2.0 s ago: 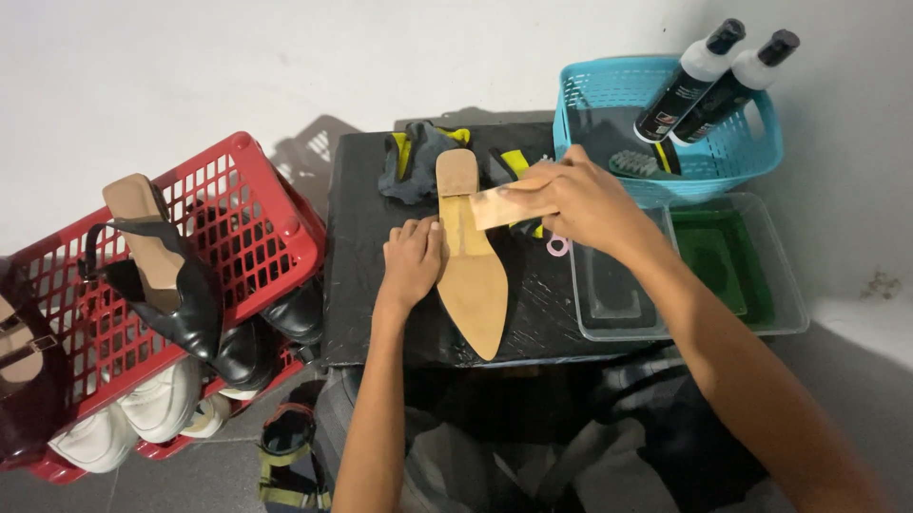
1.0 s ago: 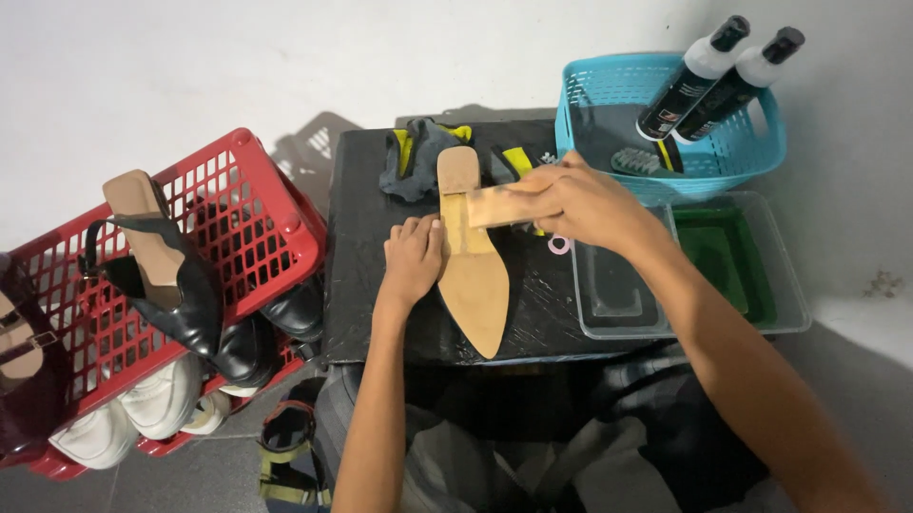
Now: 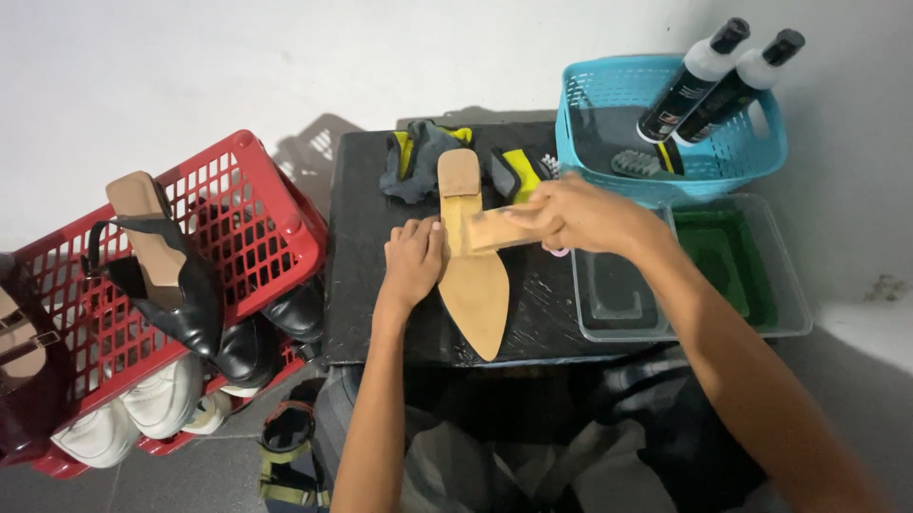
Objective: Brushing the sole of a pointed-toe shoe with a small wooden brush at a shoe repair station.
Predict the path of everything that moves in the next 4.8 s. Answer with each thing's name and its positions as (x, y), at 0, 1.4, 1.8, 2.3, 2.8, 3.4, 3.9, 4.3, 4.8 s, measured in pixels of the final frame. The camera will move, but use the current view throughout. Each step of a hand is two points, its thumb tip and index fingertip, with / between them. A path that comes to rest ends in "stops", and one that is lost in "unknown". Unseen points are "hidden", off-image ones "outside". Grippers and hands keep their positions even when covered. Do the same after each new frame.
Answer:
small wooden brush: (514, 227) (510, 206) (513, 202) (508, 216) (497, 231) (500, 230) (498, 229) (505, 204) (498, 222)
right hand: (534, 256)/(527, 219) (521, 239)/(514, 198) (515, 242)/(526, 218) (518, 247)/(517, 219) (506, 262)/(510, 241) (518, 252)/(508, 226) (512, 254)/(497, 229) (524, 234)/(520, 204) (512, 255)/(490, 225)

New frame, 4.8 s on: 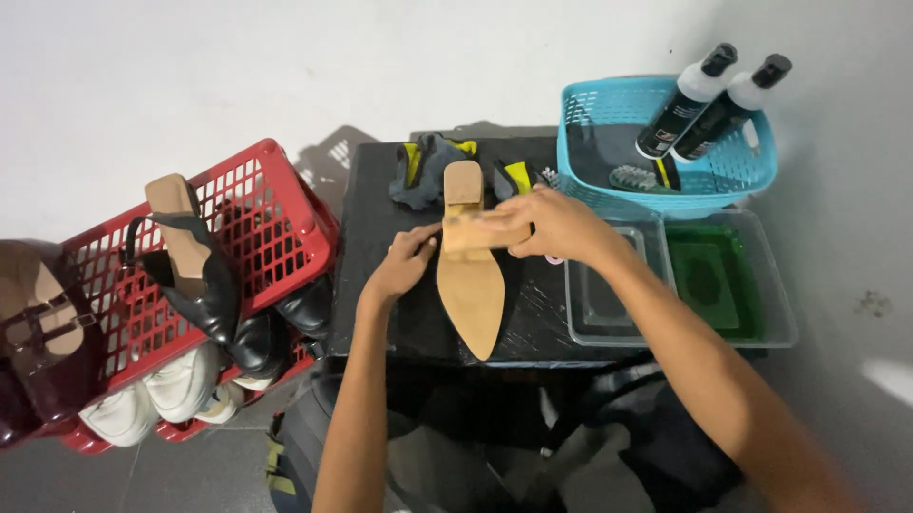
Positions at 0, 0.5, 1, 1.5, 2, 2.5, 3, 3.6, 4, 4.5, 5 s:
small wooden brush: (491, 228) (501, 218) (503, 211) (488, 235) (484, 216) (483, 211) (478, 216) (479, 217) (478, 236) (478, 232) (479, 224)
right hand: (503, 259)/(484, 230) (508, 253)/(507, 213) (518, 239)/(513, 218) (502, 264)/(492, 238) (499, 241)/(496, 218) (500, 242)/(492, 213) (489, 244)/(483, 222) (492, 246)/(480, 226) (501, 256)/(492, 240) (496, 261)/(489, 239) (496, 248)/(483, 226)

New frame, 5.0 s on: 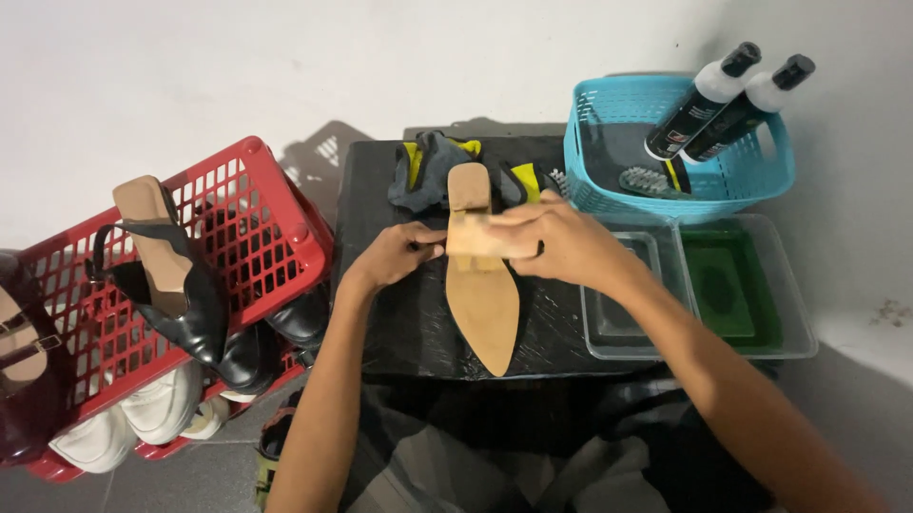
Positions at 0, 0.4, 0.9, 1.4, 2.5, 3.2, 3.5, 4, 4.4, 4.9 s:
small wooden brush: (495, 235) (495, 236) (491, 236) (490, 242) (490, 243) (493, 238) (503, 236) (512, 238) (516, 242) (514, 223)
right hand: (514, 261)/(498, 237) (510, 268)/(510, 243) (511, 261)/(502, 236) (505, 270)/(495, 237) (494, 271)/(500, 248) (499, 269)/(526, 246) (505, 283)/(527, 251) (523, 275)/(534, 253) (525, 272)/(517, 250) (526, 255)/(524, 228)

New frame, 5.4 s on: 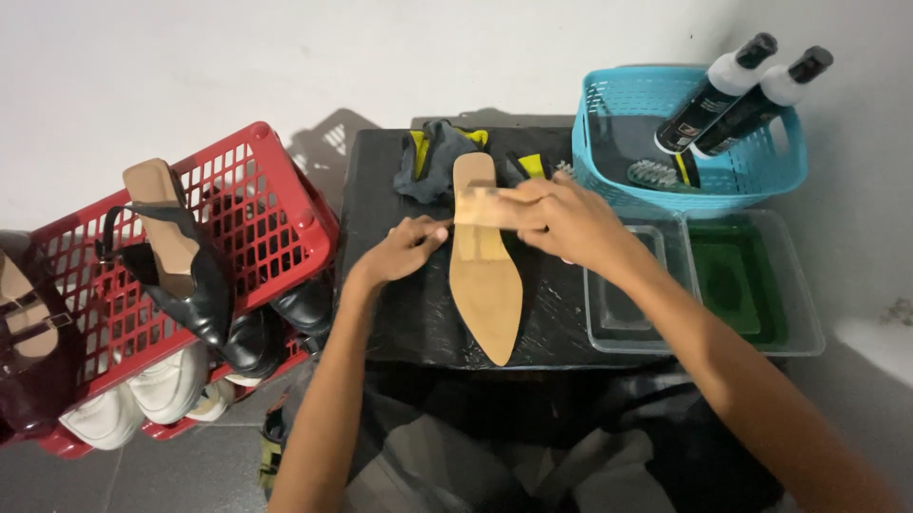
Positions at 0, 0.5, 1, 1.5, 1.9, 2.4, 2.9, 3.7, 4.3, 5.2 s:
small wooden brush: (502, 209) (485, 216) (481, 220) (484, 221) (485, 223) (496, 221) (490, 233) (486, 229) (480, 241) (483, 224)
left hand: (448, 231)/(462, 224) (441, 245)/(454, 234) (436, 244)/(448, 238) (438, 241)/(450, 241) (436, 243)/(449, 240) (437, 238)/(453, 231) stops
right hand: (515, 244)/(519, 211) (484, 253)/(484, 222) (460, 240)/(451, 230) (467, 244)/(443, 230) (464, 245)/(440, 227) (478, 245)/(482, 229) (470, 256)/(466, 248) (470, 246)/(464, 239) (474, 268)/(472, 255) (456, 225)/(464, 222)

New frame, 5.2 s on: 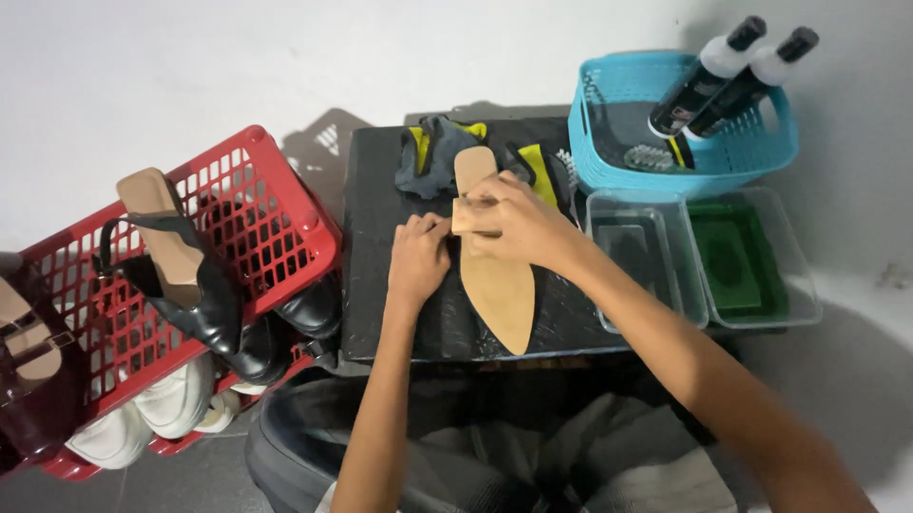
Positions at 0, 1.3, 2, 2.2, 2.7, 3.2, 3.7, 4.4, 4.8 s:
small wooden brush: (491, 218) (502, 227) (496, 236) (498, 208) (501, 237) (509, 204) (511, 219) stops
right hand: (464, 221)/(471, 217) (478, 261)/(477, 238) (474, 266)/(465, 249) (471, 218)/(473, 205) (465, 247)/(510, 247) (467, 244)/(492, 232) (480, 245)/(494, 235) (486, 246)/(495, 240) (488, 249)/(503, 238)

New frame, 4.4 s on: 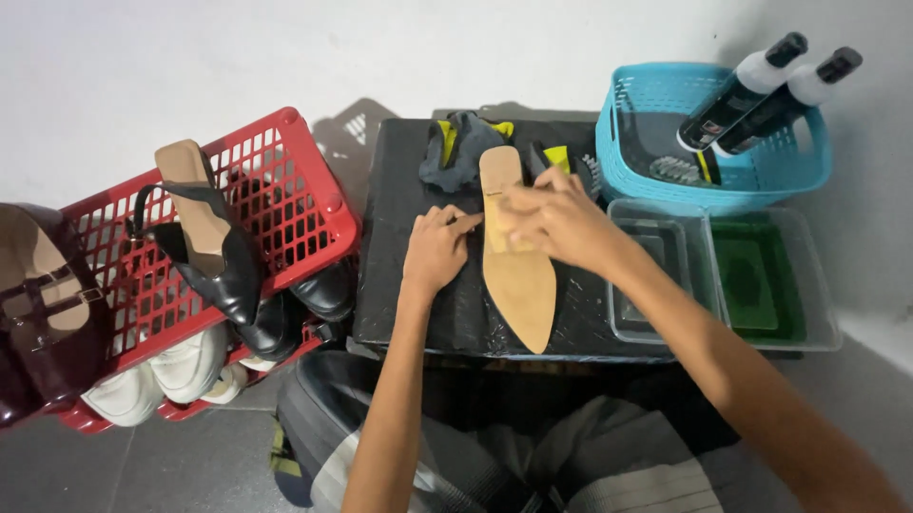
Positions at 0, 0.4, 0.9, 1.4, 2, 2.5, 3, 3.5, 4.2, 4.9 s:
small wooden brush: (536, 218) (535, 221) (537, 200) (539, 222) (527, 216) (528, 217) (521, 216) (518, 214) (521, 207) (531, 209)
right hand: (503, 244)/(512, 239) (505, 246)/(520, 237) (513, 225)/(509, 211) (511, 243)/(526, 246) (499, 238)/(524, 236) (511, 249)/(515, 232) (496, 238)/(506, 231) (484, 230)/(492, 208) (491, 237)/(506, 213) (507, 228)/(511, 224)

